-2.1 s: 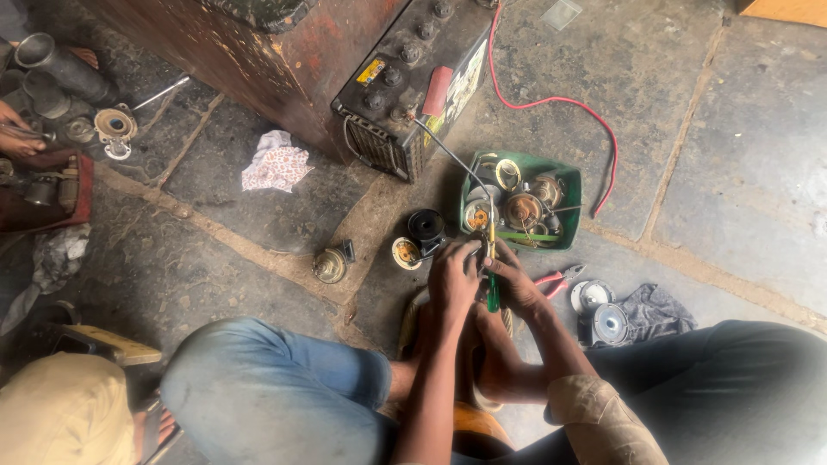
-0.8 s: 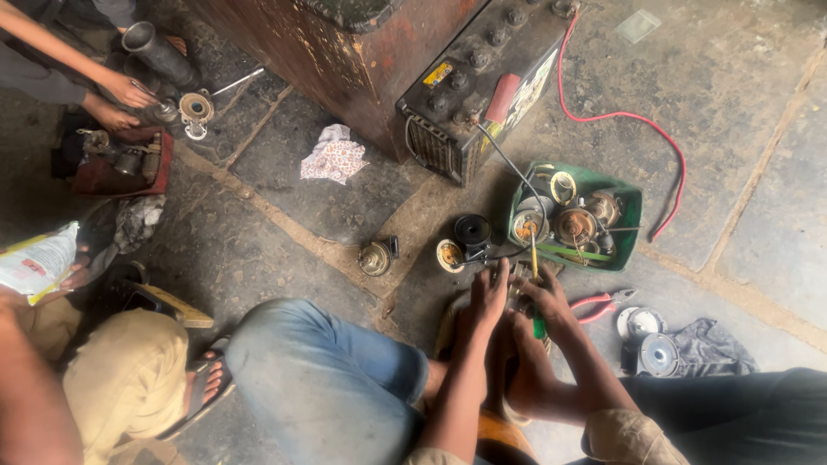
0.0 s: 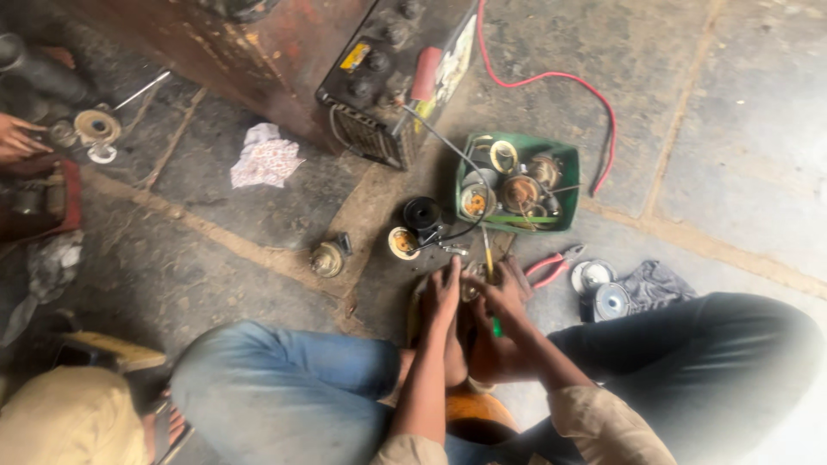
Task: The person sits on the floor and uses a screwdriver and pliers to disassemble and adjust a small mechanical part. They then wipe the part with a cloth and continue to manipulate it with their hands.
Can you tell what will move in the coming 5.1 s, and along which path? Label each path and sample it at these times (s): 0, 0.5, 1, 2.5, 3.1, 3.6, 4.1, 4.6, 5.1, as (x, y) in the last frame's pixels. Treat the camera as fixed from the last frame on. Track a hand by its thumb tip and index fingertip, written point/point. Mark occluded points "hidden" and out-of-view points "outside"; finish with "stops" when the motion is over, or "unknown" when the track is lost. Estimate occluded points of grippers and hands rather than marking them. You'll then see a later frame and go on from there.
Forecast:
green-handled screwdriver: (491, 282) (488, 285) (494, 287) (523, 291) stops
left hand: (459, 251)/(461, 263) (458, 252)/(461, 263) (454, 259)/(448, 278) (460, 253)/(469, 253) (462, 258)/(466, 258) stops
right hand: (459, 268)/(475, 267) (456, 271)/(478, 271) (465, 256)/(474, 265) (537, 311)/(534, 292) (537, 314)/(532, 296) (539, 315)/(531, 297) (540, 314)/(532, 295) (542, 313)/(534, 294) (550, 305)/(520, 283)

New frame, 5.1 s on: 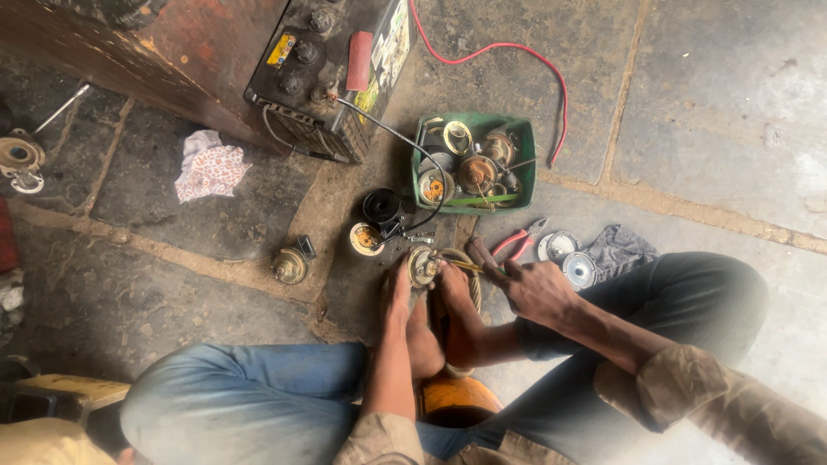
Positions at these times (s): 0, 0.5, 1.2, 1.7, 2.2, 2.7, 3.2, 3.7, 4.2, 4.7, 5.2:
green-handled screwdriver: (481, 269) (484, 267) (483, 266) (483, 266) (482, 271) (483, 274) (486, 295) (484, 287) (466, 266) (495, 219) (514, 214)
round metal horn body: (424, 266) (426, 265) (422, 261) (423, 261) (422, 264) (426, 264) (448, 279) (443, 294) (438, 309) (465, 238) (478, 225)
small steel spanner: hidden hidden hidden hidden hidden hidden hidden hidden hidden (415, 284) (432, 269)
left hand: (408, 240)/(427, 245) (416, 243)/(428, 244) (412, 244)/(427, 241) (409, 241)/(426, 242) (405, 251)/(422, 247) (437, 242)/(441, 256) (462, 243)/(459, 248) (312, 250)/(300, 240) (381, 250)/(408, 245) (389, 245)/(437, 251) (416, 236)/(464, 252)
right hand: (511, 280)/(479, 261) (514, 286)/(491, 260) (512, 284)/(491, 257) (515, 281)/(488, 256) (510, 284)/(486, 262) (498, 291)/(488, 272) (503, 299)/(493, 287) (454, 247)/(459, 255) (406, 243)/(394, 258) (476, 240)/(477, 236) (489, 227)/(491, 219)

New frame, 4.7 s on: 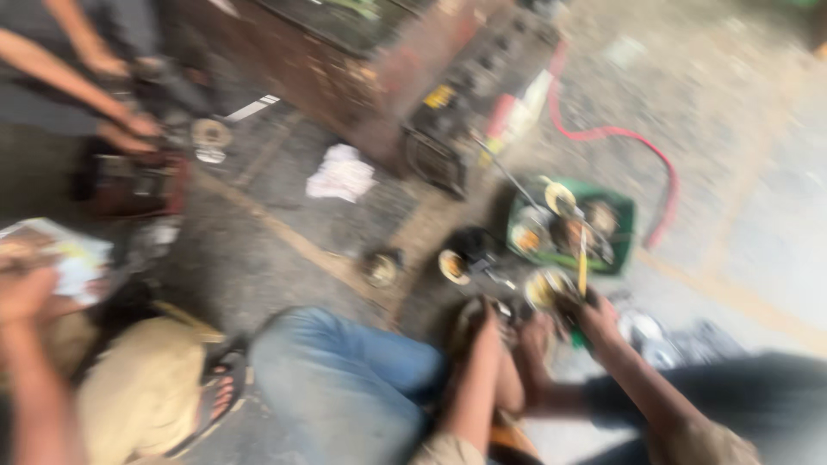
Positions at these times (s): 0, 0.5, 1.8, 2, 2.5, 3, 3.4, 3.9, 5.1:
green-handled screwdriver: (583, 278) (608, 275) (602, 284) (592, 285) (576, 295) (563, 298) (556, 298) (542, 302) (569, 349)
round metal horn body: (549, 288) (569, 276) (564, 282) (556, 285) (545, 289) (538, 294) (536, 293) (532, 303) (518, 316)
small steel spanner: (501, 310) (514, 306) (537, 293) (535, 288) (527, 289) hidden hidden hidden hidden
left hand: (488, 268)/(527, 287) (507, 271)/(549, 298) (546, 285)/(544, 272) (542, 288)/(536, 273) (535, 292)/(530, 283) (532, 293)/(516, 279) (527, 284)/(506, 271) (513, 280)/(520, 285) (547, 316)/(508, 287)
right hand: (560, 293)/(561, 289) (580, 280)/(582, 275) (574, 289)/(579, 280) (566, 296)/(573, 282) (548, 301)/(556, 289) (541, 311)/(545, 297) (535, 314)/(539, 297) (530, 320)/(538, 296) (583, 377)/(579, 357)

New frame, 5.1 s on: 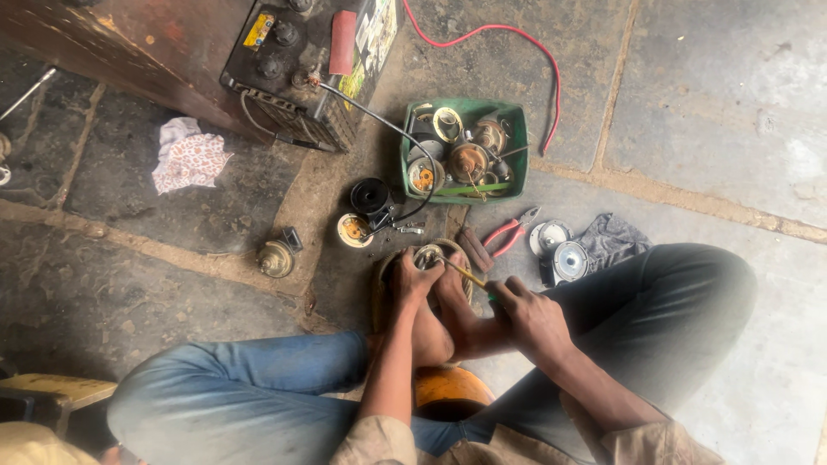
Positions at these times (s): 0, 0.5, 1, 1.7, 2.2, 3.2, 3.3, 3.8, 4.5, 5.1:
green-handled screwdriver: (481, 283) (480, 283) (477, 284) (479, 286) (473, 290) (474, 278) (473, 278) (467, 275) (466, 250) (449, 230)
round metal horn body: (428, 260) (429, 260) (427, 261) (424, 267) (423, 266) (422, 264) (422, 264) (421, 264) (405, 245) (424, 257)
left hand: (455, 253)/(412, 231) (454, 254)/(422, 233) (453, 255)/(410, 233) (448, 259)/(407, 243) (447, 258)/(418, 250) (444, 255)/(415, 246) (444, 257)/(408, 240) (447, 251)/(417, 251) (430, 235)/(405, 230) (428, 244)/(419, 241)
right hand: (498, 307)/(491, 288) (502, 310)/(489, 286) (497, 306)/(493, 283) (489, 289)/(508, 291) (484, 288)/(492, 302) (499, 299)/(492, 275) (500, 300)/(491, 274) (489, 294)/(491, 282) (480, 269)/(484, 262) (451, 237)/(454, 238)

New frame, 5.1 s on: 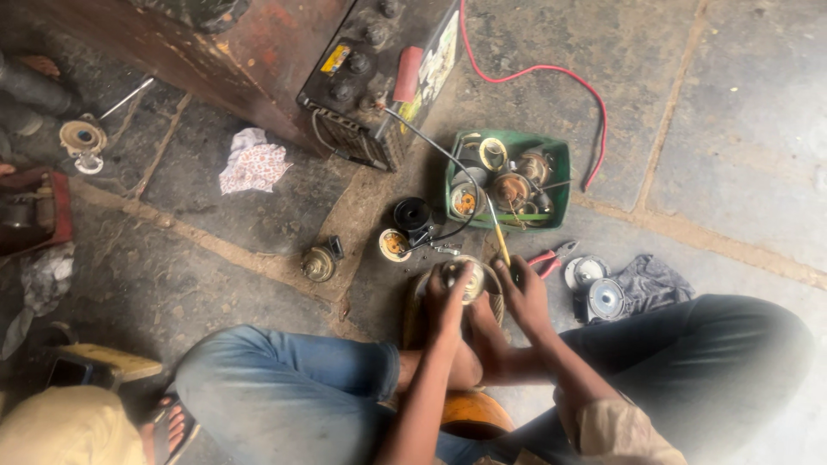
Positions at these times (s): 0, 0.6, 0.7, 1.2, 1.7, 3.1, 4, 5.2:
green-handled screwdriver: (505, 253) (522, 293) stops
round metal horn body: (464, 279) (471, 275) (470, 274) (502, 272) (519, 273) (544, 257) (431, 298) (435, 310)
red-handled pliers: (550, 258) (550, 258) (550, 258) (550, 258) (550, 258) hidden (549, 254) (500, 330)
left hand: (470, 267)/(460, 263) (450, 262)/(458, 262) (436, 260)/(439, 253) (475, 280)/(475, 272) (526, 291)/(511, 269) (492, 261)/(481, 240) (407, 287)/(440, 275) (442, 302)/(439, 290)
right hand: (493, 263)/(495, 264) (464, 290)/(475, 257) (462, 293)/(481, 255) (490, 274)/(510, 258) (537, 257)/(526, 254) (579, 243)/(538, 239) (526, 249)/(551, 261) (526, 349)/(518, 334)

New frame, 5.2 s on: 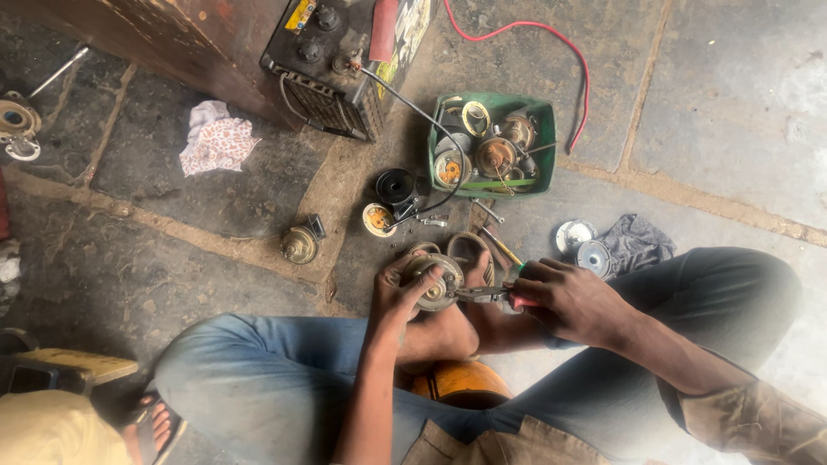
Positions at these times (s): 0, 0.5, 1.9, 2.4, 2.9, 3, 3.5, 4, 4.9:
red-handled pliers: (499, 296) (497, 306) (490, 311) (482, 317) (484, 314) (488, 308) (485, 305) (484, 305) (473, 320)
left hand: (440, 272)/(434, 259) (445, 272)/(440, 272) (404, 260)/(424, 239) (415, 252)/(425, 238) (409, 249)/(422, 238) (405, 248)/(420, 237) (412, 250)/(432, 238) stops
right hand: (526, 312)/(517, 298) (518, 320)/(515, 309) (495, 331)/(491, 320) (480, 338)/(471, 330) (490, 337)/(483, 329) (495, 331)/(489, 327) (488, 326)/(489, 325) (489, 327)/(483, 325) (477, 343)/(476, 341)

